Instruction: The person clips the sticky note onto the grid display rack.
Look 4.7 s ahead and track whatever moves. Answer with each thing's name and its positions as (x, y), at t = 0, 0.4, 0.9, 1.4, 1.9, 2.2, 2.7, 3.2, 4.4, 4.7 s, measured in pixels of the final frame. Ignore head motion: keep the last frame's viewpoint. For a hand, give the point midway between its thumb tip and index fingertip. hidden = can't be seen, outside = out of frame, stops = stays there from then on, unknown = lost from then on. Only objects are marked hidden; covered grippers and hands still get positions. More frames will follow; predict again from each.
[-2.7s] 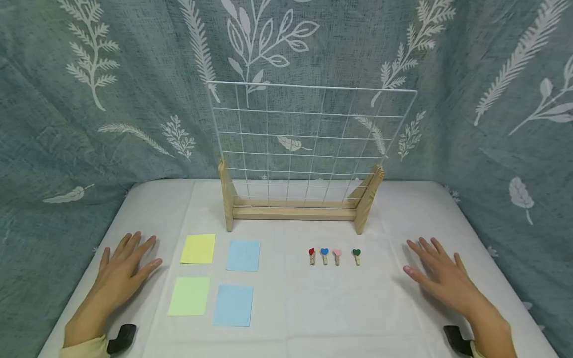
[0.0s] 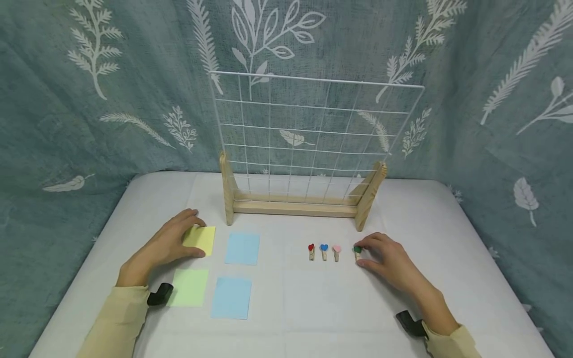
yellow sticky note: (201, 241) (201, 241) (196, 243) (196, 243) (195, 243) (199, 241) (213, 227) (233, 220) (260, 203) (262, 200)
green heart clothespin: (357, 253) (357, 252) (359, 253) (360, 253) (359, 252) (356, 247) (331, 234) (315, 222) (286, 210) (280, 205)
left hand: (214, 238) (213, 235) (205, 232) (197, 234) (195, 232) (198, 227) (210, 217) (228, 210) (257, 196) (259, 193)
right hand: (360, 251) (360, 251) (361, 253) (361, 252) (361, 249) (359, 245) (337, 232) (320, 218) (292, 209) (288, 204)

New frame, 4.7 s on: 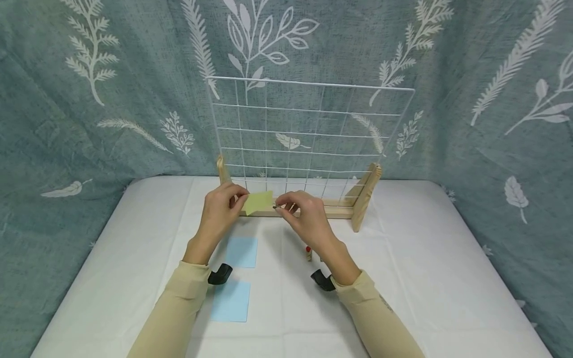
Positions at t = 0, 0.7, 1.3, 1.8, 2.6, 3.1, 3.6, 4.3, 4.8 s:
green heart clothespin: (277, 207) (272, 186) (263, 182) stops
left hand: (256, 195) (258, 189) (256, 187) (256, 186) (256, 184) (256, 184) (255, 185) (252, 182) (252, 189)
right hand: (284, 205) (278, 184) (270, 179) (268, 178) (266, 178) (266, 177) (270, 178) (281, 183) (295, 192)

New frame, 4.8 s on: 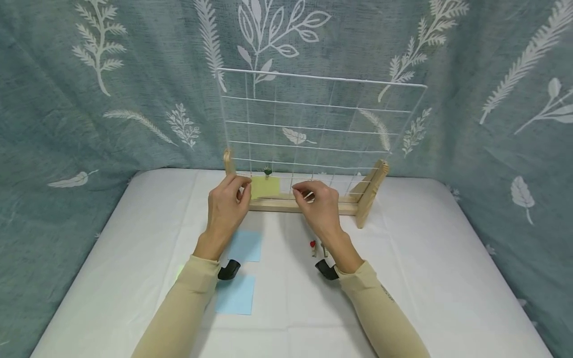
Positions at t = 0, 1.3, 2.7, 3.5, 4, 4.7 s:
left hand: (258, 183) (243, 212) (249, 237) (249, 237) (248, 236) (245, 234)
right hand: (301, 188) (334, 217) (345, 247) (342, 251) (344, 251) (346, 248)

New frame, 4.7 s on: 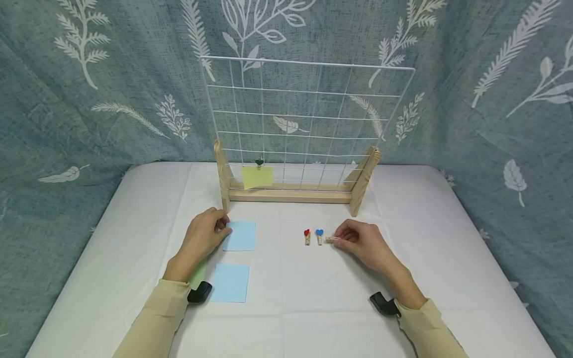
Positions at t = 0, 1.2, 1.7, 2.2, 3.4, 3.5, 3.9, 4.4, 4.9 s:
blue sticky note: (239, 236) (243, 233) (253, 222) (269, 212) (292, 193) (293, 190) (294, 185) (296, 181) (297, 181)
pink heart clothespin: (330, 240) (327, 204) (320, 195) (314, 190) (309, 180) (309, 179) (307, 177) (305, 172) (303, 169)
left hand: (238, 226) (241, 219) (250, 211) (265, 203) (287, 186) (288, 183) (290, 178) stops
right hand: (340, 237) (337, 203) (327, 194) (323, 189) (317, 180) (317, 179) (316, 176) (314, 172) (312, 170)

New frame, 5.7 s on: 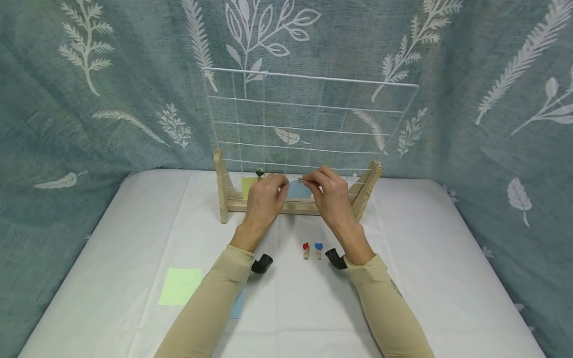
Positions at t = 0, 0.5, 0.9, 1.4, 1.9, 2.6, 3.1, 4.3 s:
left hand: (293, 184) (293, 185) (293, 184) (293, 184) (289, 182) (288, 187) (276, 205) (246, 232)
right hand: (309, 181) (309, 178) (308, 177) (308, 176) (312, 177) (322, 191) (330, 218) (328, 249)

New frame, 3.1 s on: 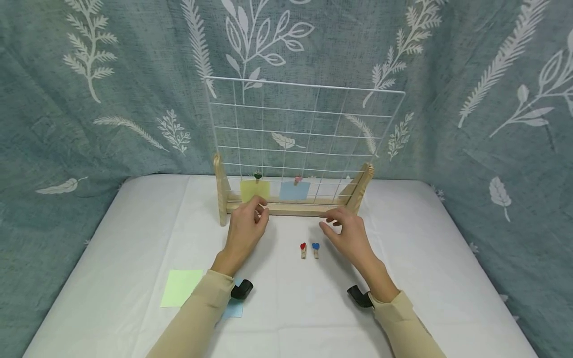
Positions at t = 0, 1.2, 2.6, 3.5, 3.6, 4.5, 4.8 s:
blue sticky note: (234, 306) (234, 306) (234, 306) (227, 295) (227, 294) (234, 286) (237, 281)
left hand: (273, 206) (245, 233) (234, 276) (230, 283) (230, 284) (229, 272) (232, 268)
right hand: (325, 218) (324, 248) (321, 246) stops

